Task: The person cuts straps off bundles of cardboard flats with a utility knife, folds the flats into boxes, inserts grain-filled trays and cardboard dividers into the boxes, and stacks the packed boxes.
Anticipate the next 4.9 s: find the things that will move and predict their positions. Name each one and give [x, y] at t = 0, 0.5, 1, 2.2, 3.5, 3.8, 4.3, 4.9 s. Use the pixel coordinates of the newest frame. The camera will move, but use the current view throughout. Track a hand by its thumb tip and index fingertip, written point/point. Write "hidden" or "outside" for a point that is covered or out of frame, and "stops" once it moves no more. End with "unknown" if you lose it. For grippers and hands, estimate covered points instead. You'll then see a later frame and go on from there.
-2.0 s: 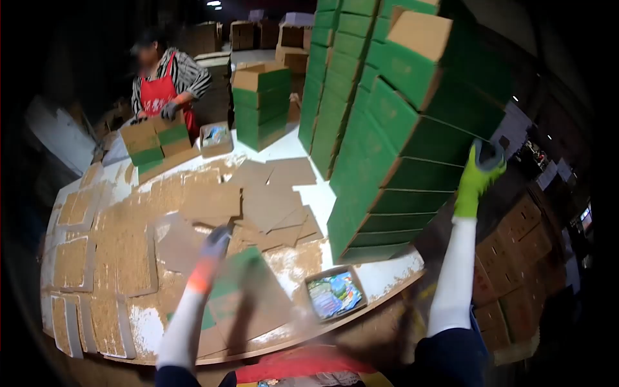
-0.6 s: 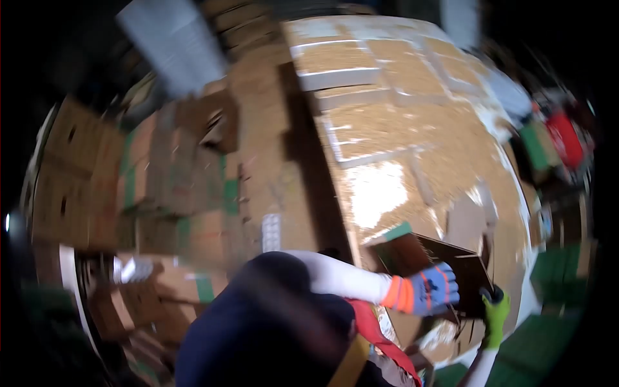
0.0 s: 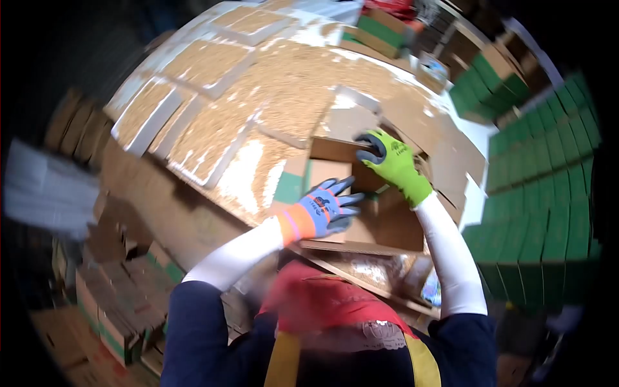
green and brown cardboard box: [366, 196] [357, 200] [363, 216] [330, 214] [349, 214] [348, 222] stops
white foam tray of grain: [295, 114] [295, 114] [295, 114] [291, 111] [341, 220] stops
cardboard divider sheet: [348, 124] [348, 124] [348, 124] [348, 124] [348, 124] [348, 124] [356, 135] [348, 101]
left hand: [344, 224]/[358, 210] [341, 202]/[350, 189] [339, 205]/[306, 191] [305, 193]/[291, 180] [312, 186]/[310, 180] [317, 191]/[311, 179] [331, 153]/[346, 129] [321, 107]/[328, 99]
right hand: [362, 158]/[364, 140] [371, 233]/[368, 210] [402, 198]/[418, 196] [295, 106]/[318, 115] [365, 207]/[360, 195] [325, 231]/[324, 202] [346, 240]/[366, 212] [421, 217]/[438, 201]

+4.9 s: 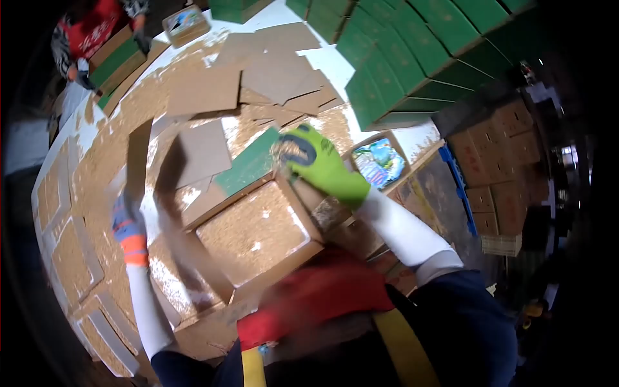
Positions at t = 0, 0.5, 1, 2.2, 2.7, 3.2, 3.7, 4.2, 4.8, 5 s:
green and brown cardboard box: [250, 166] [250, 166] [250, 166] [250, 166] [250, 166] [250, 166] [226, 232] [202, 227] [198, 241] [203, 242]
cardboard divider sheet: [138, 164] [155, 155] [261, 233] hidden hidden hidden hidden hidden hidden hidden
left hand: [132, 201]/[127, 188] [144, 200]/[140, 180] [258, 272]/[265, 260] unknown
right hand: [287, 169]/[284, 137] [369, 159]/[373, 147] [325, 189]/[320, 174] unknown

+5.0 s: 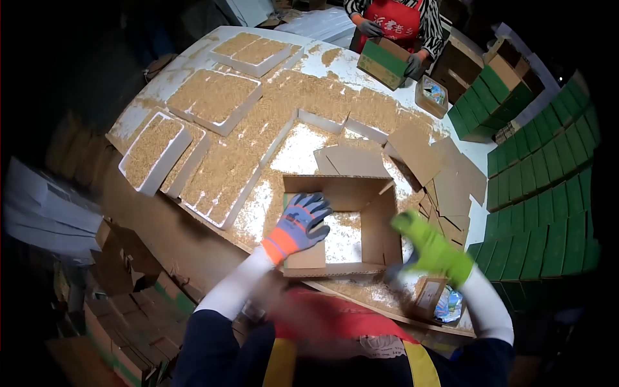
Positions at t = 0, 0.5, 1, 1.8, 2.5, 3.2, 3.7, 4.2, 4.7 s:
green and brown cardboard box: [340, 224] [336, 221] [349, 220] [318, 237] [322, 236] [312, 255] [316, 233] stops
white foam tray of grain: [154, 152] [154, 152] [154, 152] [152, 152] [204, 154] [323, 226] [322, 232] stops
cardboard divider sheet: [356, 162] [356, 162] [356, 162] [356, 162] [356, 162] [356, 162] [351, 174] [340, 174] [344, 175]
left hand: [328, 232]/[332, 211] [327, 237]/[331, 214] [320, 232]/[296, 202] [279, 224]/[277, 212] [272, 215]/[268, 209] [271, 208]/[273, 198] [334, 170]/[354, 158] [334, 178]/[354, 171] [329, 185]/[341, 149]
right hand: [392, 256]/[391, 212] [372, 179]/[372, 155] [400, 219]/[382, 230] [179, 131]/[189, 125] [231, 146]/[251, 138] [351, 227]/[372, 219] [341, 242]/[346, 237] [447, 298]/[457, 296] [435, 260]/[447, 248]

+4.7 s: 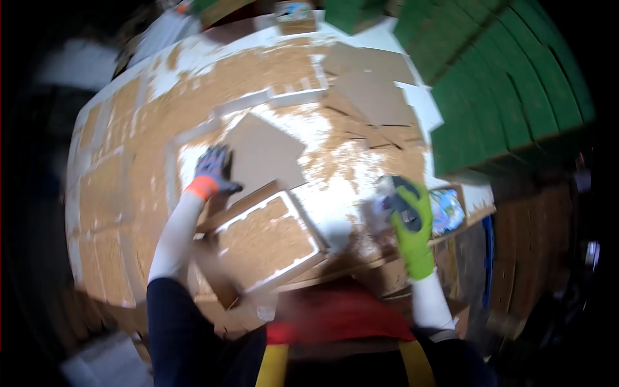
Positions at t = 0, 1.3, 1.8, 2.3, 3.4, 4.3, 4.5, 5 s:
green and brown cardboard box: [259, 244] [253, 246] [258, 237] outside hidden hidden hidden hidden
cardboard divider sheet: [259, 153] [258, 244] [260, 235] hidden hidden hidden hidden hidden
stack of packed green boxes: [508, 121] [508, 121] [508, 121] [508, 121] [542, 98] [568, 103] [565, 98] [554, 94]
left hand: [239, 189]/[225, 145] [232, 296]/[226, 278] [232, 250]/[208, 243] [528, 56]/[480, 17] unknown
right hand: [391, 210]/[397, 189] [273, 255]/[260, 233] [276, 231]/[296, 202] unknown

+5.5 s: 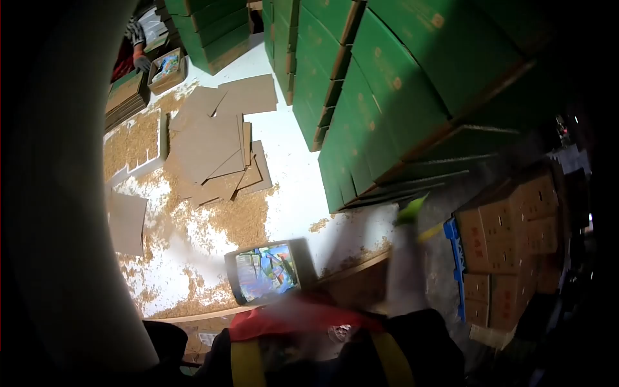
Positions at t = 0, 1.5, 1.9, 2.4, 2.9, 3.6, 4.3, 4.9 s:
pile of cardboard divider sheets: [213, 155] [203, 158] [195, 189] [164, 239] [81, 202] [80, 224] stops
cardboard divider sheet: [248, 95] [248, 95] [248, 95] [248, 95] [233, 129] [179, 220] [126, 241] [117, 251]
cardboard divider sheet: [196, 106] [196, 106] [196, 106] [196, 106] [196, 106] [160, 230] [120, 246] [110, 254]
cardboard divider sheet: [127, 223] [127, 223] [127, 223] [127, 223] [127, 223] [127, 223] [118, 241] [112, 248]
left hand: [273, 265]/[293, 221] [187, 180]/[178, 179] [185, 207]/[173, 206] [159, 270]/[158, 267] [87, 238]/[84, 231] [118, 273]/[102, 271] [111, 256]/[108, 255] [107, 272]/[111, 268]
right hand: [433, 180]/[432, 175] [216, 165]/[252, 147] [213, 211]/[210, 198] [202, 172]/[209, 168] [203, 156]/[214, 135] [159, 224]/[176, 197] [116, 241]/[122, 234] [118, 248]/[122, 230]

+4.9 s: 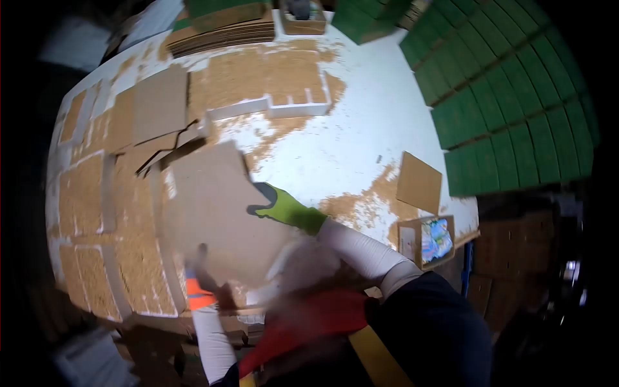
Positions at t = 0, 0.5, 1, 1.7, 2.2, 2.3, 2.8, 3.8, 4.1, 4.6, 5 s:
cardboard divider sheet: [218, 213] [157, 121] hidden hidden hidden hidden hidden hidden hidden hidden hidden
cardboard divider sheet: [218, 217] [150, 129] hidden hidden hidden hidden hidden hidden hidden hidden hidden
cardboard divider sheet: [213, 208] [157, 122] hidden hidden hidden hidden hidden hidden hidden hidden hidden
small brown cardboard sheet: [419, 183] [357, 169] [120, 319] hidden hidden hidden hidden hidden hidden hidden hidden
utility knife: hidden hidden hidden hidden hidden hidden hidden hidden [291, 320] [293, 378] [277, 370]
left hand: [198, 245]/[199, 237] [129, 141]/[129, 145] [175, 312]/[161, 312] [325, 379]/[332, 379] outside outside [314, 376]/[299, 382] [300, 383]/[297, 383] stops
right hand: [257, 209]/[260, 184] [333, 186]/[347, 167] [149, 225]/[137, 219] [203, 374]/[191, 377] outside outside [335, 302]/[339, 293] [350, 223]/[350, 219] [299, 317]/[296, 316] [295, 373]/[292, 372] [283, 371]/[280, 368]

